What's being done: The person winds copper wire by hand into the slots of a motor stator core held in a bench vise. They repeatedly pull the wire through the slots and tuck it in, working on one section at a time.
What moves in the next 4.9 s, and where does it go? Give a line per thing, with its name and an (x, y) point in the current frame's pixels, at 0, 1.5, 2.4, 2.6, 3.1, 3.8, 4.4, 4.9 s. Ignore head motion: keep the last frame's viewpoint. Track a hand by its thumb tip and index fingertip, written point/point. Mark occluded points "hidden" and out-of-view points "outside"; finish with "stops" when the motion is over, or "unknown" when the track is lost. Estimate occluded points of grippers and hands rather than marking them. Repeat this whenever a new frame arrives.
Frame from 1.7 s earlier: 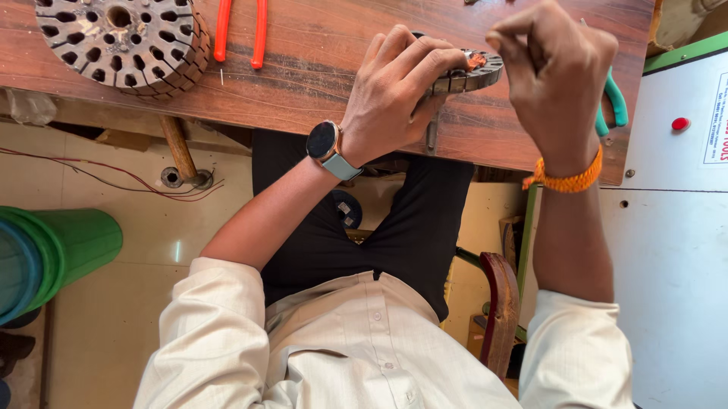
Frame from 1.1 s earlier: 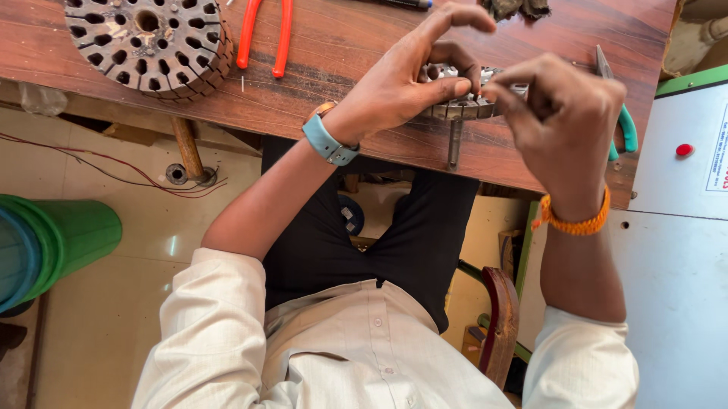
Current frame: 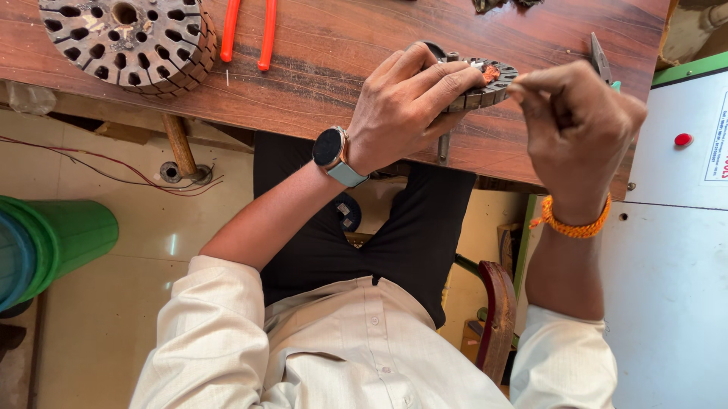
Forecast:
slotted stator core with shaft and copper coil: (469, 86) (476, 86) (471, 94) (470, 94) (466, 98) (457, 102) (474, 110) (448, 37)
thin copper wire: (503, 80) (509, 112) (510, 85) (505, 92) (511, 77) (467, 111) (462, 126) (459, 135)
left hand: (457, 113)/(480, 68) (469, 110)/(494, 72) (458, 111)/(480, 75) (460, 112)/(482, 75) (458, 116)/(479, 77) (455, 95)/(471, 49) (469, 131)/(506, 91) (449, 58)/(469, 18)
right hand: (517, 75)/(528, 85) (521, 119)/(526, 118) (525, 80)/(537, 82) (518, 92)/(533, 91) (524, 59)/(543, 70) (469, 117)/(481, 119) (449, 152)/(450, 152) (467, 136)/(471, 144)

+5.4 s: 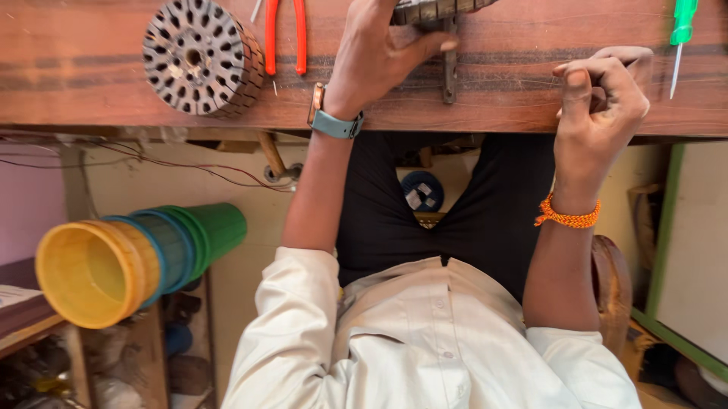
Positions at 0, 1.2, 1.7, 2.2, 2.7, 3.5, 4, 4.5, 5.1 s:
slotted stator core with shaft and copper coil: (446, 8) outside outside outside (456, 1) (461, 8) (461, 8) (458, 10) (445, 9)
thin copper wire: (548, 73) (534, 70) (530, 61) (529, 67) hidden hidden hidden outside outside
left hand: (452, 48)/outside (447, 42)/outside (423, 52)/outside (444, 51)/outside (446, 57)/outside (466, 35)/outside (463, 39)/outside (448, 37)/outside (429, 0)/outside
right hand: (570, 70)/(559, 77) (546, 63)/(550, 74) (547, 49)/(546, 67) (540, 52)/(543, 67) (454, 55)/(461, 29) (436, 73)/(450, 46) (533, 56)/(519, 75) outside outside

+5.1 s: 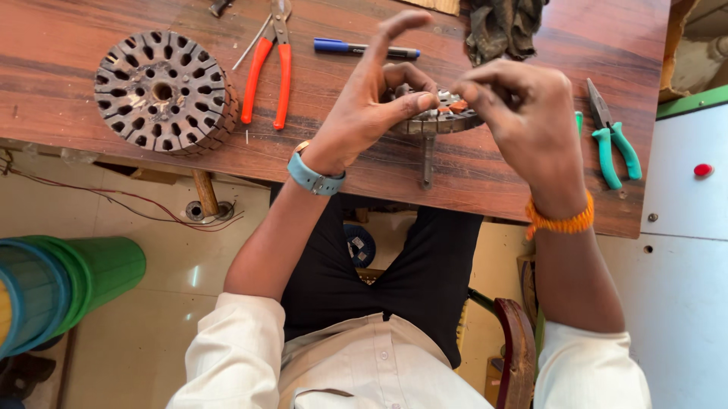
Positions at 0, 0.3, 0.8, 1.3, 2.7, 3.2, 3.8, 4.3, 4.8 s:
thin copper wire: (450, 95) (444, 123) (458, 116) (472, 109) (464, 122) (464, 107) (469, 105) (442, 86) (433, 136)
left hand: (429, 107)/(418, 21) (429, 107)/(435, 81) (448, 157)/(440, 104) (437, 139)/(451, 111) (439, 138)/(444, 109) (441, 136)/(444, 108) (434, 138)/(442, 113) (437, 101)/(407, 7) (429, 113)/(430, 66)
right hand: (463, 83)/(457, 80) (459, 136)/(457, 131) (447, 187)/(442, 181) (491, 106)/(482, 106) (481, 118)/(479, 120) (481, 94)/(472, 97) (491, 90)/(487, 99) (450, 60)/(453, 58) (438, 148)/(440, 142)

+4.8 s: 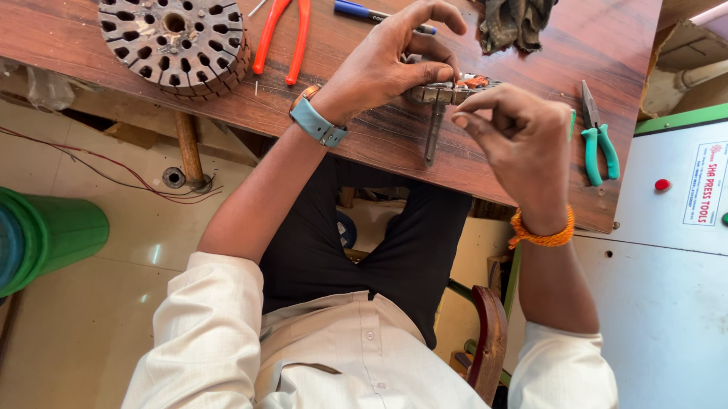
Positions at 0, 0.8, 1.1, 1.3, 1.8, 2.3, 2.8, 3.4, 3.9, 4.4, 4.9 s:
slotted stator core with shaft and copper coil: (449, 90) (450, 91) (459, 89) (461, 92) (462, 92) (456, 90) (457, 88) (471, 91) (465, 95) (455, 94) (457, 92)
thin copper wire: (455, 100) (452, 107) (448, 123) (473, 135) (485, 82) (470, 61) (459, 104) (497, 107) (496, 87) (471, 66) (454, 106)
left hand: (452, 78)/(460, 31) (455, 79)/(460, 50) (456, 83)/(464, 53) (462, 109)/(474, 70) (454, 106)/(469, 73) (462, 71)/outside (462, 90)/(467, 55) (460, 109)/(476, 75) (450, 107)/(469, 76) (459, 78)/outside (463, 81)/(472, 59)
right hand: (459, 111)/(463, 105) (454, 124)/(455, 120) (446, 140)/(442, 143) (486, 143)/(479, 141) (505, 84)/(498, 80) (481, 40)/(478, 42) (464, 112)/(466, 110) (506, 110)/(513, 113) (509, 81)/(517, 90) (483, 50)/(486, 53) (461, 129)/(459, 124)

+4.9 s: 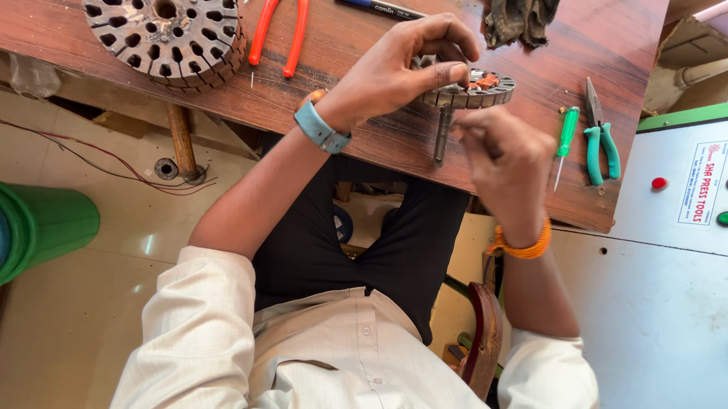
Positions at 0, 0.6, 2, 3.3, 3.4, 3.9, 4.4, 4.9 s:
slotted stator core with shaft and copper coil: (463, 90) (475, 93) (469, 95) (463, 94) (464, 93) (478, 97) stops
thin copper wire: (460, 105) (501, 103) hidden (471, 103) (469, 107) (517, 121) (500, 91) (501, 65)
left hand: (469, 78)/(479, 55) (461, 109)/(481, 75) (474, 113)/(489, 78) (467, 88)/(480, 54) (472, 91)/(484, 59) (468, 115)/(486, 81) (463, 111)/(482, 81) (475, 122)/(484, 80)
right hand: (466, 128)/(464, 123) (512, 104)/(521, 116) (478, 138)/(470, 139) (480, 110)/(487, 109) (473, 121)/(477, 124) (529, 125)/(537, 138) (510, 85)/(523, 100) (514, 54)/(526, 64)

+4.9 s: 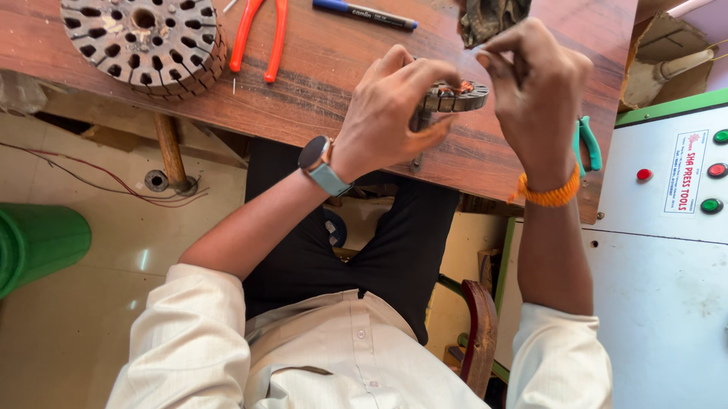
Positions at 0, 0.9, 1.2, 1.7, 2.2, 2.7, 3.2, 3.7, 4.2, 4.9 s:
thin copper wire: (472, 61) (478, 112) (480, 127) (469, 79) (453, 69) (436, 115) (481, 123) (475, 92) (472, 48) (450, 102)
left hand: (452, 118)/(456, 76) (443, 111)/(451, 64) (438, 112)/(456, 75) (431, 112)/(451, 78) (438, 79)/outside (446, 84)/(448, 61) (434, 112)/(455, 82) (439, 112)/(455, 79) (446, 122)/(446, 47) (444, 95)/(447, 71)
right hand: (483, 50)/(496, 60) (426, 146)/(423, 142) (490, 132)/(493, 129) (478, 66)/(488, 72) (464, 48)/(471, 46) (432, 138)/(434, 132) (491, 125)/(498, 124) (487, 86)/(493, 87) (483, 20)/(496, 42) (461, 108)/(465, 104)

